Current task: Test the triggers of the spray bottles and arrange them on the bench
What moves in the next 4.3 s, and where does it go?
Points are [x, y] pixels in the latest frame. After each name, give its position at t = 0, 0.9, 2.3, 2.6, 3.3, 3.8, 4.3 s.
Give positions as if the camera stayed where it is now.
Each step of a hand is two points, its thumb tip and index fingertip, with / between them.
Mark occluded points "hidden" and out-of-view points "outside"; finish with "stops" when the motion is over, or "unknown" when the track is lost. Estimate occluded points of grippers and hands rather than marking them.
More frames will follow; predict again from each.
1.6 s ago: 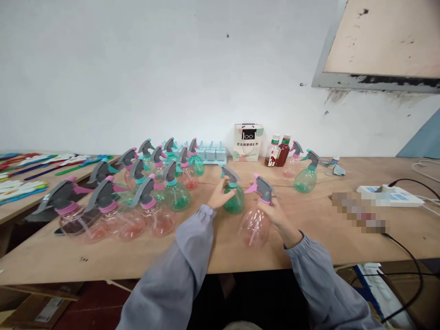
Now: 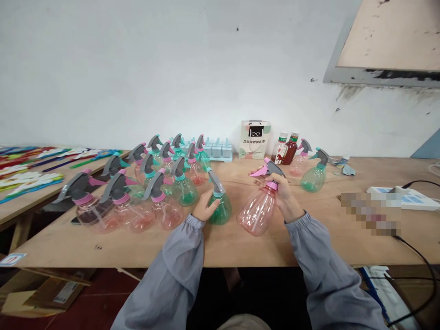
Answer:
green spray bottle with teal collar: [219, 203] [219, 203] [220, 203] [221, 203] [221, 203] [244, 207] [245, 207]
pink spray bottle: [260, 205] [262, 203] [339, 192] stops
left hand: [220, 198]/[223, 193] [220, 198]/[223, 192] [221, 198]/[223, 192] [221, 197]/[224, 191] [222, 197]/[225, 190] [244, 207]/[245, 191] [162, 203]/[149, 197]
right hand: [264, 179]/[259, 171] [270, 177]/[268, 171] [332, 198]/[352, 196] [330, 195]/[349, 194] [344, 195]/[367, 195] [234, 196]/[231, 176] [235, 193]/[230, 185]

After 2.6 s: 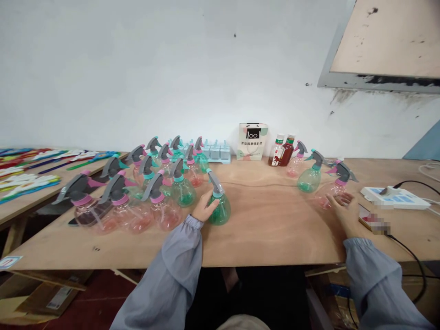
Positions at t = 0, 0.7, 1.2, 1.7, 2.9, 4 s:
green spray bottle with teal collar: [219, 204] [219, 203] [241, 207] [242, 207] [240, 200] [239, 201]
pink spray bottle: [164, 209] [164, 209] [164, 209] [164, 209] [211, 186] [212, 187]
left hand: [219, 198]/[222, 192] [220, 198]/[223, 191] [242, 207]/[243, 192] [162, 203]/[149, 198] [221, 189]/[210, 177] [221, 190]/[210, 177]
right hand: [325, 195]/[344, 194] [338, 195]/[361, 195] [232, 196]/[229, 176] [233, 193]/[229, 185] [246, 179]/[242, 174] [247, 180]/[246, 176]

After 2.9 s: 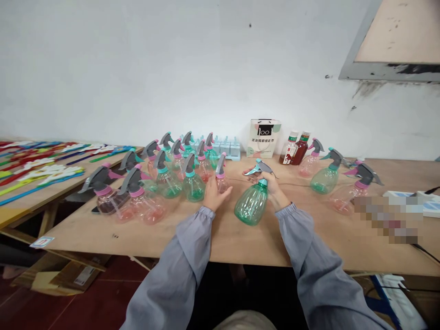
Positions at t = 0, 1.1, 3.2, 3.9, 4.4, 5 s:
green spray bottle with teal collar: [252, 199] [252, 199] [289, 161] stops
pink spray bottle: [221, 183] [222, 184] [223, 184] [231, 187] [246, 196] [252, 197]
green spray bottle with teal collar: [193, 182] [193, 182] [193, 182] [193, 182] [193, 182] [213, 191]
left hand: [231, 187]/[221, 174] [231, 187]/[221, 174] [232, 189]/[222, 176] [234, 196]/[230, 178] [216, 187]/[205, 176] [218, 185]/[212, 180]
right hand: [258, 178]/[254, 172] [259, 179]/[258, 175] [281, 168]/[299, 162] [271, 175]/[277, 169] [237, 179]/[236, 165] [257, 174]/[255, 172]

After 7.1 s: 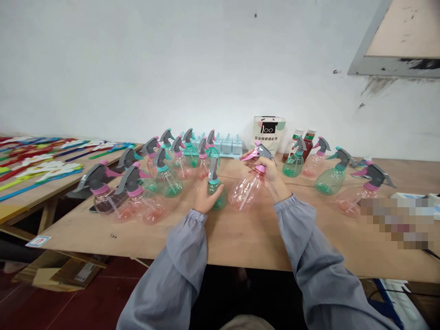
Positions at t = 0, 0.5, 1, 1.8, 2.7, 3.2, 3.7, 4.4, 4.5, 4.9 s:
pink spray bottle: [247, 186] [248, 189] [250, 189] [260, 191] [307, 184] [310, 176] stops
green spray bottle with teal collar: [216, 190] [216, 189] [216, 190] [216, 190] [216, 189] [215, 190] [216, 190] [244, 197] [247, 200] [251, 201]
left hand: [222, 185]/[218, 180] [222, 185]/[217, 180] [222, 185]/[217, 180] [222, 185]/[217, 180] [221, 185]/[217, 180] [221, 185]/[217, 179] [222, 185]/[217, 179] [248, 213]/[242, 189] [235, 198]/[232, 183] [212, 162]/[201, 152]
right hand: [255, 163]/[252, 157] [253, 164]/[252, 161] [256, 164]/[254, 161] [262, 170]/[260, 167] [298, 182]/[317, 174] unknown

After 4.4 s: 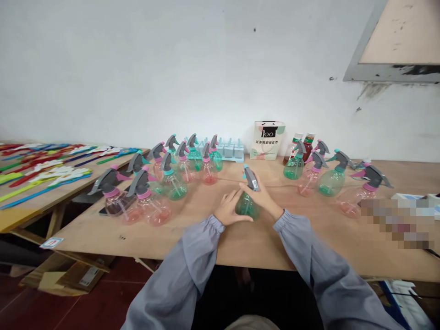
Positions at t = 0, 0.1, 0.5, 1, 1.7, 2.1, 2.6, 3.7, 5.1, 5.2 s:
green spray bottle with teal collar: [247, 199] [250, 201] [253, 202] [256, 200] [252, 204] [254, 200] [255, 198] hidden [330, 196] [330, 196]
pink spray bottle: [209, 168] [209, 168] [208, 167] [217, 191] [216, 192] [216, 192] [216, 192] [217, 192] [244, 201] [247, 203]
left hand: [251, 214]/[245, 191] [239, 200]/[235, 186] [216, 165]/[205, 156] [225, 191]/[217, 181] [224, 192]/[216, 182] [224, 192]/[216, 183] [224, 192]/[216, 183] [224, 191]/[216, 182] [247, 208]/[245, 189] [251, 213]/[249, 193]
right hand: [240, 186]/[243, 171] [242, 184]/[241, 173] [251, 176]/[247, 175] [259, 174]/[253, 167] [255, 178]/[251, 175] [259, 176]/[255, 171] [260, 175]/[256, 169] unknown

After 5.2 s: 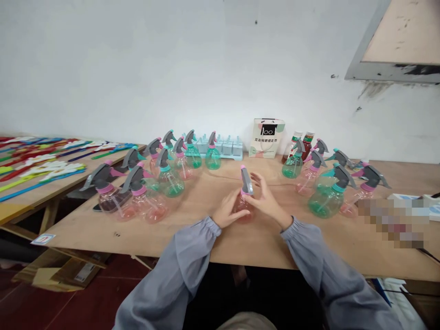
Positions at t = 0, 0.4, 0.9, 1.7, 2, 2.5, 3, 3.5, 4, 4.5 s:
pink spray bottle: [245, 202] [252, 202] [253, 201] [246, 192] [245, 195] [246, 193] [245, 191] [253, 183] [269, 180] [273, 175]
green spray bottle with pink collar: [212, 155] [212, 155] [217, 157] [213, 191] stops
left hand: [248, 211]/[247, 191] [208, 153]/[204, 150] [221, 156]/[215, 152] [218, 189]/[215, 178] [218, 190]/[215, 180] [218, 189]/[215, 179] [219, 189]/[215, 179] [218, 189]/[215, 178] [219, 189]/[216, 177] [218, 189]/[215, 182]
right hand: [244, 195]/[250, 173] [251, 190]/[241, 176] [247, 190]/[241, 177] [248, 172]/[245, 166] [248, 173]/[245, 166] [249, 171]/[245, 163] [248, 170]/[244, 161] [253, 167]/[251, 158] [263, 171]/[274, 160] [262, 181]/[279, 175]

